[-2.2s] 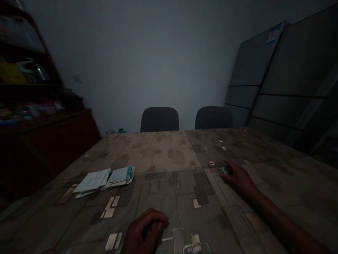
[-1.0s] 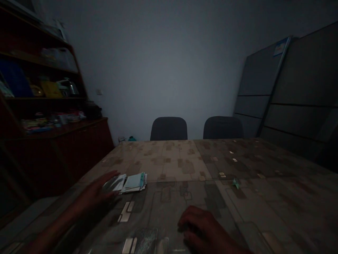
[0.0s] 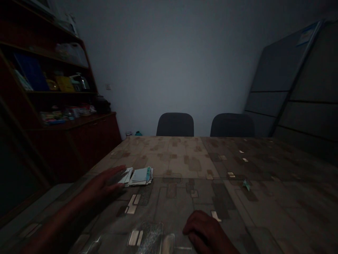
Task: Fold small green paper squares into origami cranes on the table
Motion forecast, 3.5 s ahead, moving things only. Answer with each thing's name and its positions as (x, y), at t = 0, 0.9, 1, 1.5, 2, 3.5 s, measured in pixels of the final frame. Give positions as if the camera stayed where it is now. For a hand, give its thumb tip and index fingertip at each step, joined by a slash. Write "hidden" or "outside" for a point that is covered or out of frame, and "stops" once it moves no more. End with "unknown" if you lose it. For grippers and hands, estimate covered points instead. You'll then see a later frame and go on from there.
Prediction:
pale green paper square: (141, 175) (141, 175) (141, 175) (141, 175) (141, 175) (162, 182)
left hand: (125, 183)/(128, 169) (123, 179)/(123, 181) (123, 181)/(122, 183) (122, 183)/(124, 178) (121, 183)/(123, 179) (147, 178)/(151, 179)
right hand: (192, 235)/(185, 238) (192, 235)/(184, 239) (192, 234)/(185, 238) (191, 233)/(185, 239) (193, 234)/(186, 240) (193, 226)/(188, 197)

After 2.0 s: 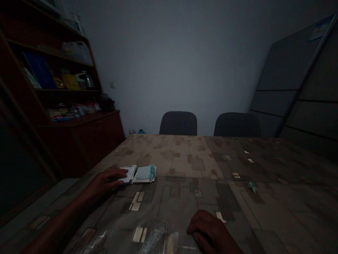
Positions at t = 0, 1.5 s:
pale green paper square: (145, 172) (165, 181)
left hand: (125, 180)/(127, 176) (151, 176)/(155, 177)
right hand: (196, 234)/(189, 239) (196, 226)/(192, 196)

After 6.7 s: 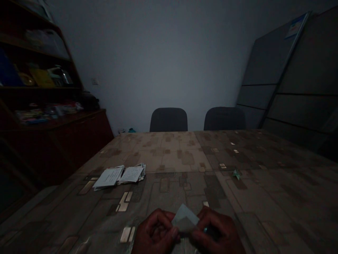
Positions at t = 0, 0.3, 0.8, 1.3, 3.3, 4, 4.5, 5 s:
pale green paper square: (185, 219) (186, 224) (186, 224) (188, 227) (192, 239) (191, 242) (191, 238) (191, 238)
right hand: (194, 231)/(197, 238) (192, 232)/(197, 243) (192, 232)/(194, 242) (195, 232)/(199, 240) (202, 232)/(195, 229) (200, 235)/(195, 233) stops

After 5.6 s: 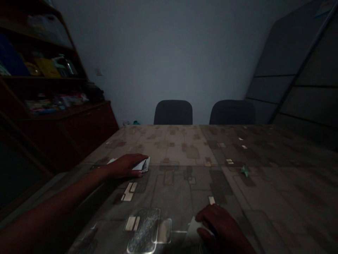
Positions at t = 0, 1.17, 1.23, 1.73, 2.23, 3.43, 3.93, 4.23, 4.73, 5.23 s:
handwritten paper square: (139, 165) (129, 163) (129, 163) (129, 163) (129, 163) (135, 151) (134, 153) hidden hidden hidden
stack of white printed paper squares: (112, 162) (109, 169) (110, 171) (101, 173) stops
left hand: (142, 174)/(149, 158) (103, 180)/(122, 155) (103, 181)/(121, 158) (160, 211)/(169, 204) outside/(193, 252) (134, 157)/(138, 152) (134, 156)/(138, 151) (135, 153)/(138, 148) (138, 160)/(139, 148) (136, 168)/(141, 153)
right hand: (202, 228)/(197, 224) (202, 226)/(198, 224) (201, 225)/(198, 223) (202, 228)/(198, 223) (202, 228)/(195, 215) (202, 228)/(195, 221) stops

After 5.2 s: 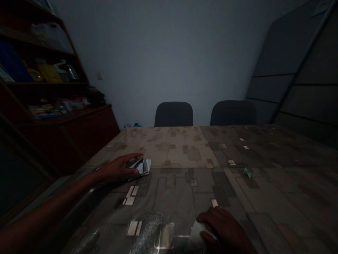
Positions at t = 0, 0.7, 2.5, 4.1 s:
stack of mixed paper squares: (139, 167) (135, 170) (142, 168) (130, 173)
left hand: (137, 171)/(142, 155) (134, 160)/(138, 155) (138, 178)/(143, 163) unknown

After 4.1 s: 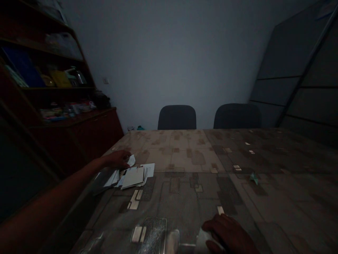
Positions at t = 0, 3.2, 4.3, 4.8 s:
pale green paper square: (203, 241) (196, 233) (198, 235) (199, 236)
handwritten paper square: hidden (138, 223) (101, 189) (115, 211)
stack of white printed paper squares: (109, 180) (109, 180) (109, 175) (109, 187)
right hand: (211, 240)/(204, 232) (210, 239)/(210, 244) (206, 238)/(203, 238) (207, 238)/(204, 240)

